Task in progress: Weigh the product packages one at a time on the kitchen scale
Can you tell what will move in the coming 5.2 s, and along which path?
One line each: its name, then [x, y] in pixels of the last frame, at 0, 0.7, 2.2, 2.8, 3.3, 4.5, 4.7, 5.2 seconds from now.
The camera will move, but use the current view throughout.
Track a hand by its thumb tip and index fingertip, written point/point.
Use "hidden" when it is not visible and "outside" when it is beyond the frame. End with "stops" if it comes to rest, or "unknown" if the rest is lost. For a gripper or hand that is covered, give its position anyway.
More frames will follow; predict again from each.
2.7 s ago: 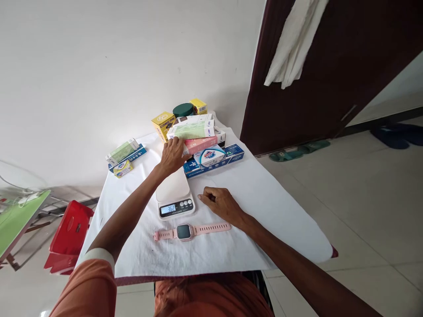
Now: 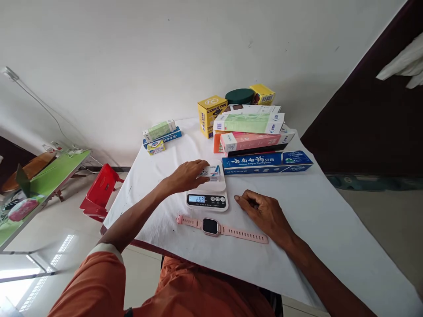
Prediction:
small white and blue soap box: [208, 173] [173, 133] [171, 140] stops
long blue toothpaste box: [266, 163] [266, 163] [277, 161] [353, 174] [215, 176] [200, 177] [186, 168] [163, 149]
left hand: [207, 177]/[208, 170] [175, 140]/[174, 136] [260, 168]/[264, 154] [295, 180]/[311, 164] [202, 182]/[207, 169] [204, 185]/[204, 171] [191, 175]/[191, 163] [164, 154]/[163, 146]

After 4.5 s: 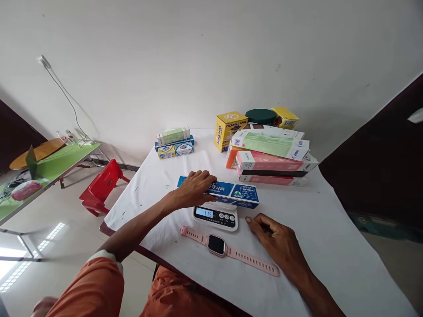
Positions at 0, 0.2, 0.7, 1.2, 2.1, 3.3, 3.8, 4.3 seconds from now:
long blue toothpaste box: [219, 191] [206, 180] [177, 155] [180, 157] stops
green and white toothpaste box: [270, 144] [270, 144] [270, 144] [270, 144] [240, 155] [225, 188] [212, 178] [179, 143]
left hand: [215, 198]/[217, 184] [203, 186]/[204, 174] [175, 159]/[176, 151] [240, 148]/[239, 131] [233, 166]/[233, 147] [215, 189]/[219, 170] [202, 188]/[204, 172] [178, 148]/[175, 140]

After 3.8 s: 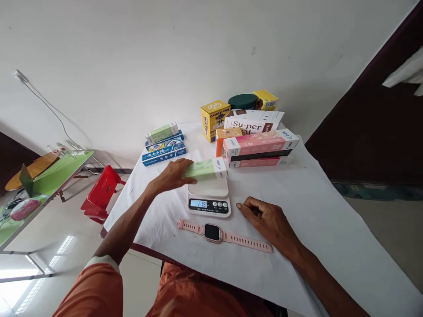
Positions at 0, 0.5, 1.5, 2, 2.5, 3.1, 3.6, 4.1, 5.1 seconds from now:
green and white toothpaste box: [202, 170] [167, 140] stops
pink and white toothpaste box: [260, 144] [260, 144] [282, 136] [283, 136] [205, 174] [204, 176] [204, 176] [204, 176] [168, 145]
left hand: [193, 180]/[194, 165] [167, 146]/[164, 138] [285, 145]/[281, 129] [272, 151]/[268, 131] [199, 183]/[200, 169] [197, 171]/[194, 157] [173, 185]/[169, 167] [198, 182]/[195, 166] [166, 150]/[165, 139]
right hand: [237, 203]/[252, 217] [237, 201]/[252, 215] [275, 186]/[283, 203] [268, 192]/[277, 205] [255, 201]/[261, 210] [239, 179]/[240, 183] [242, 202]/[244, 184] [254, 190]/[258, 192] [247, 182]/[258, 195]

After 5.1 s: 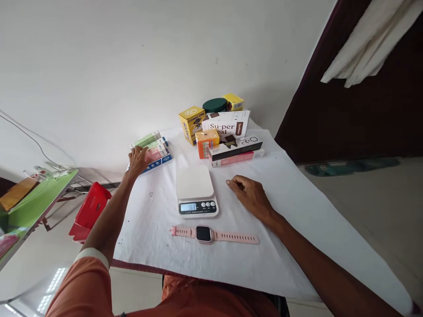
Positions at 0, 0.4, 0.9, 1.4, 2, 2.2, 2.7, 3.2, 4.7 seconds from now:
small orange box: [208, 144] [208, 144] [208, 141] [185, 144] [188, 174] [187, 175] [187, 175] [180, 174] [143, 172]
left hand: [151, 160]/[149, 150] [189, 153]/[188, 138] [207, 146]/[204, 133] [185, 147]/[179, 136] [188, 179]/[184, 162] [182, 175]/[176, 154] [168, 169]/[161, 150] [181, 180]/[174, 161] [235, 154]/[233, 143]

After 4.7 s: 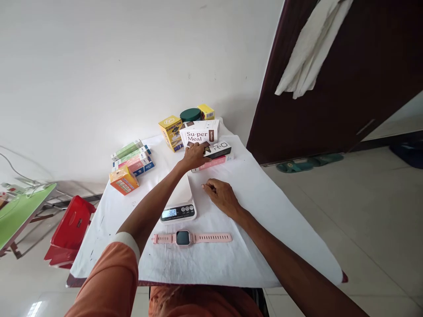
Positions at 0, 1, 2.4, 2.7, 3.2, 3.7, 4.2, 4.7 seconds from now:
black and white R&O box: [211, 151] [169, 188] [129, 151] [127, 150] [125, 154] stops
pink and white toothpaste box: [213, 163] [213, 163] [213, 163] [213, 163] [213, 163] [214, 158] [179, 178] [172, 185]
left hand: [209, 159]/[208, 149] [165, 191]/[163, 178] [132, 155]/[130, 152] [132, 155]/[130, 149] [205, 165]/[201, 153] [210, 164]/[206, 154] [171, 186]/[170, 174] [163, 187]/[161, 174]

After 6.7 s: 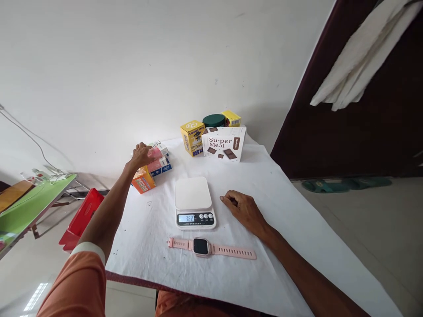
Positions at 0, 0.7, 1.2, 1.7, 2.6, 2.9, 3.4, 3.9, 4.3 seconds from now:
white Super Meal box: [223, 144] [227, 142] [215, 146] [190, 176] [181, 178] [141, 187] [142, 191] [141, 187] [141, 187]
left hand: [155, 158]/[154, 150] [221, 145]/[229, 129] [209, 155]/[208, 132] [189, 180]/[187, 160] [177, 183]/[173, 160] [141, 190]/[135, 172] [150, 185]/[143, 162] [206, 139]/[192, 123] [200, 140]/[185, 127]

